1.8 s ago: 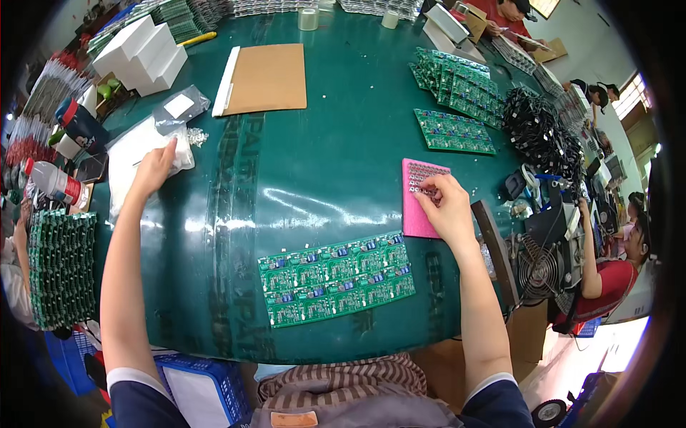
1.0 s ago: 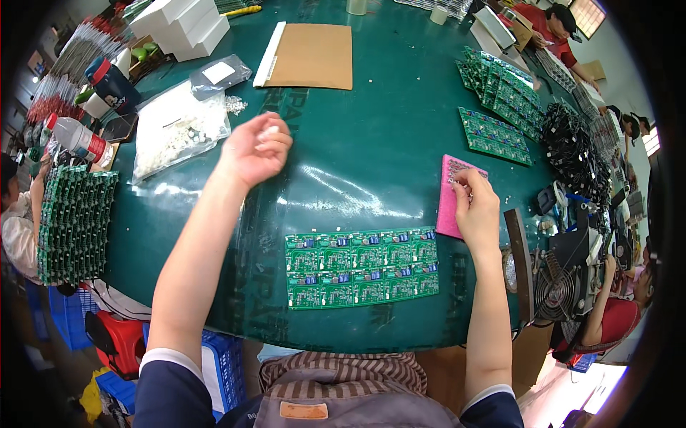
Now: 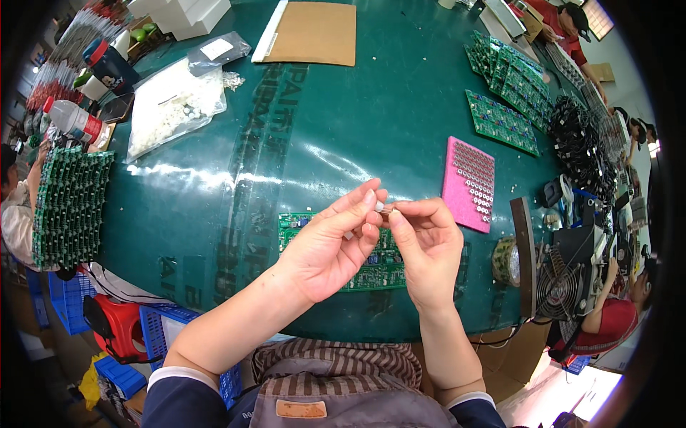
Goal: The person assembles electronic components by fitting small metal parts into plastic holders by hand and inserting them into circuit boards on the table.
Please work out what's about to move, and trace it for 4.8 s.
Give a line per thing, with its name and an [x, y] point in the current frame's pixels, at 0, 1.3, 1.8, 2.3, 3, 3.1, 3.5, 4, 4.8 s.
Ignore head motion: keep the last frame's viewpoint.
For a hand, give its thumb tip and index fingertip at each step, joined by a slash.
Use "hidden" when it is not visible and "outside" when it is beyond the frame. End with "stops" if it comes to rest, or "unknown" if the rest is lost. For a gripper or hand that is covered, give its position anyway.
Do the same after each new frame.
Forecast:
green circuit board panel: [370, 257] [370, 257] [370, 257] [363, 251] [375, 233] [382, 235] [349, 245] stops
handful of white plastic holders: [352, 231] [336, 261] [331, 270] hidden hidden hidden hidden [302, 276] [311, 272]
small metal component: [387, 211] [375, 236] [427, 216] [440, 236] [473, 245] [482, 240] [433, 236] [420, 215] [417, 214]
left hand: [365, 197]/[371, 181] [364, 236]/[380, 232] [336, 245]/[361, 253] [297, 218]/[313, 221] [290, 213]/[283, 190] [298, 229]/[293, 216] [303, 286]/[291, 276] [301, 257]/[314, 253] [309, 241]/[327, 249]
right hand: [393, 219]/[398, 209] [377, 251]/[379, 241] [436, 216]/[435, 206] [445, 240]/[447, 231] [475, 243]/[477, 235] [484, 240]/[487, 227] [441, 235]/[441, 226] [431, 212]/[429, 204] [430, 210]/[427, 204]

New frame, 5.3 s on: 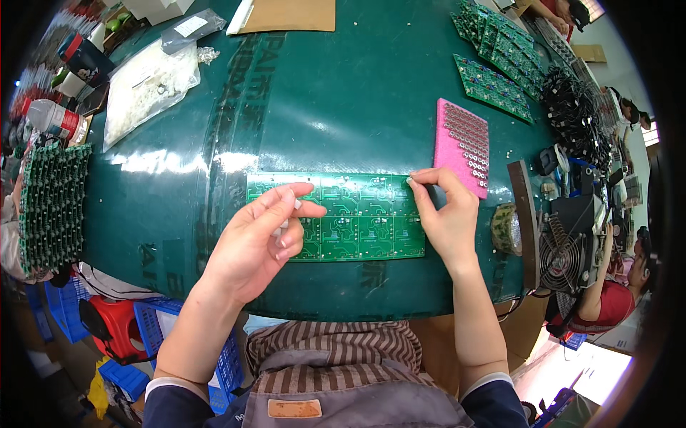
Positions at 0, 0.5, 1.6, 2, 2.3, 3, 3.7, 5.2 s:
brown folder with white spine: [284, 14] [284, 14] [284, 14] [284, 14] [284, 3] [192, 22] [167, 46] [151, 58]
handful of white plastic holders: [283, 227] [350, 222] [333, 223] hidden hidden hidden hidden hidden
small metal component: hidden hidden [384, 216] [389, 193] [387, 187] [381, 175] [376, 177] [376, 179]
left hand: [291, 196]/[310, 191] [340, 211]/[355, 208] [372, 214]/[364, 215] [288, 33]/[270, 45] [256, 26]/[222, 25] [149, 11]/[139, 22] [123, 38]/[128, 41] [349, 205]/[368, 204]
right hand: [420, 184]/[423, 180] [454, 137]/[458, 134] [383, 228]/[386, 218] [395, 200]/[399, 196] [398, 193]/[401, 186] [393, 174]/[395, 172] [388, 179]/[393, 176] [374, 220]/[378, 211]

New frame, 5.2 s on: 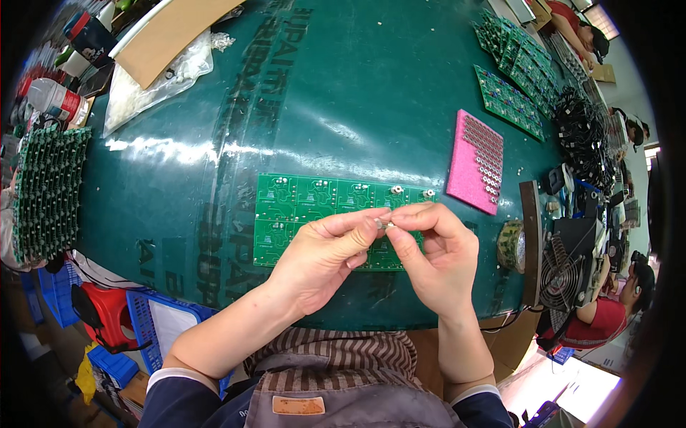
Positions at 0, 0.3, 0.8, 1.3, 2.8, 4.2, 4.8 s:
handful of white plastic holders: hidden [344, 238] [337, 260] hidden [340, 260] [359, 286] [356, 280]
small metal component: [387, 225] [386, 230] [362, 188] [359, 181] [360, 189] stops
left hand: [369, 216]/[386, 215] [376, 228]/[383, 230] [349, 219]/[373, 227] [350, 228]/[363, 232] [379, 255]/[383, 243] [377, 258]/[387, 242] [362, 241]/[386, 262]
right hand: [393, 233]/[399, 225] [396, 236]/[400, 229] [377, 194]/[378, 186] [375, 176]/[375, 173] [487, 169]/[488, 165] [440, 230]/[441, 224] [438, 229]/[438, 223]

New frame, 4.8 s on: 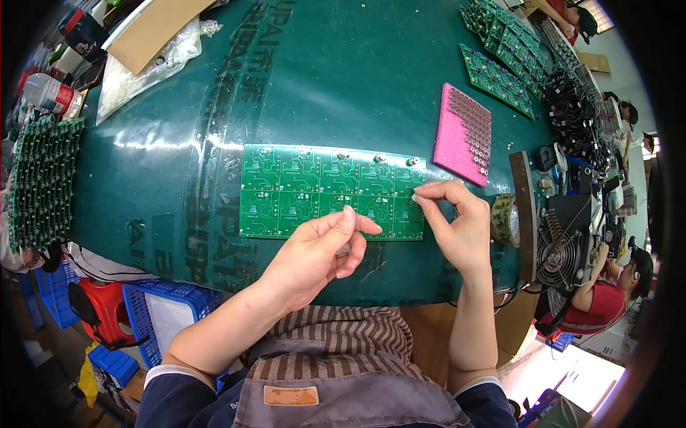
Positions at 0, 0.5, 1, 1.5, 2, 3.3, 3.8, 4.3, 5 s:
handful of white plastic holders: [343, 250] [342, 249] [341, 246] [340, 244] [344, 247] [345, 235] [343, 236] [344, 257] [345, 246]
left hand: [348, 209]/[374, 232] [355, 217]/[374, 223] [357, 217]/[371, 230] [372, 239]/[381, 236] [376, 241]/[387, 234] [357, 233]/[375, 226] [358, 232]/[373, 227] [348, 223]/[368, 224] [366, 239]/[376, 231]
right hand: [426, 199]/[427, 193] [428, 201]/[427, 194] [427, 202]/[427, 196] [425, 208]/[430, 201] [481, 157]/[486, 155] [392, 196]/[396, 191] [391, 197]/[395, 192] [392, 204]/[398, 201] [467, 163]/[471, 159]

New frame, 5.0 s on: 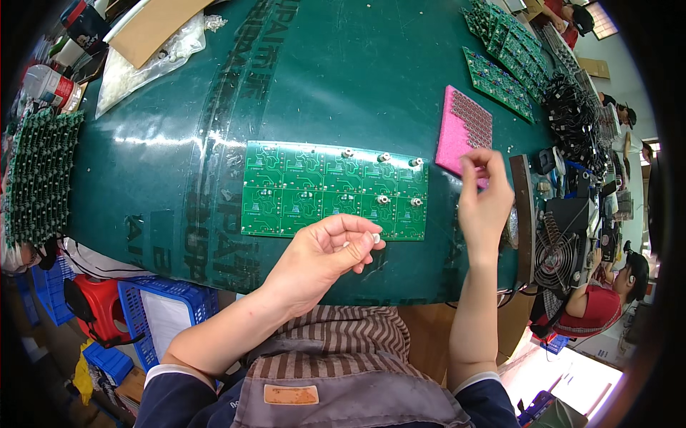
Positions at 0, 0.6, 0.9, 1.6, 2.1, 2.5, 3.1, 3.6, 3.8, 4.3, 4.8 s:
handful of white plastic holders: [347, 245] [341, 245] hidden hidden hidden hidden [362, 236] hidden hidden hidden hidden
small metal component: [463, 159] [376, 235] [364, 218] [347, 193] stops
small metal component: hidden hidden hidden hidden hidden hidden hidden [366, 222] [356, 223] [313, 144] [308, 143]
left hand: [369, 238]/[378, 230] [364, 237]/[372, 224] [352, 231]/[364, 219] [348, 238]/[366, 227] [339, 227]/[360, 229] [349, 244]/[366, 246] [353, 234]/[368, 228] [350, 224]/[362, 217] [346, 224]/[355, 217] [336, 226]/[350, 213] [331, 218]/[349, 213]
right hand: [469, 165]/[473, 161] [384, 238]/[387, 233] [375, 220]/[376, 215] [361, 191]/[365, 186] [358, 197]/[364, 193] [415, 172]/[418, 166] [475, 142]/[479, 141] [377, 226]/[377, 216] [369, 231]/[367, 224] [328, 141]/[327, 135] [324, 138]/[321, 135]

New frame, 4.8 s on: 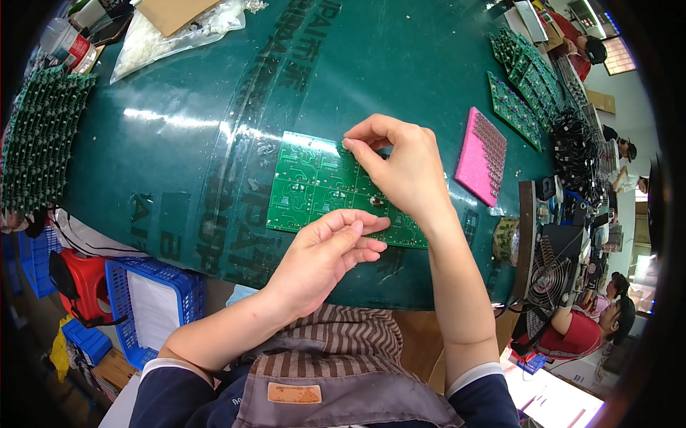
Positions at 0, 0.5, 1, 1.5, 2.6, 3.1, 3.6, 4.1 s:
small metal component: hidden hidden hidden [432, 169] [381, 235] [349, 203] [325, 185] [312, 135]
left hand: [359, 221]/[376, 217] [359, 221]/[376, 217] [363, 226]/[381, 232] [369, 226]/[380, 214] [372, 240]/[378, 213] [226, 13]/[200, 20] [237, 20]/[218, 29] [239, 4]/[217, 23]
right hand: [359, 141]/[357, 137] [351, 153]/[358, 148] [477, 133]/[481, 130] [437, 173]/[440, 166] [391, 239]/[391, 230] [359, 206]/[358, 195] [339, 184]/[336, 173] [321, 131]/[321, 125]

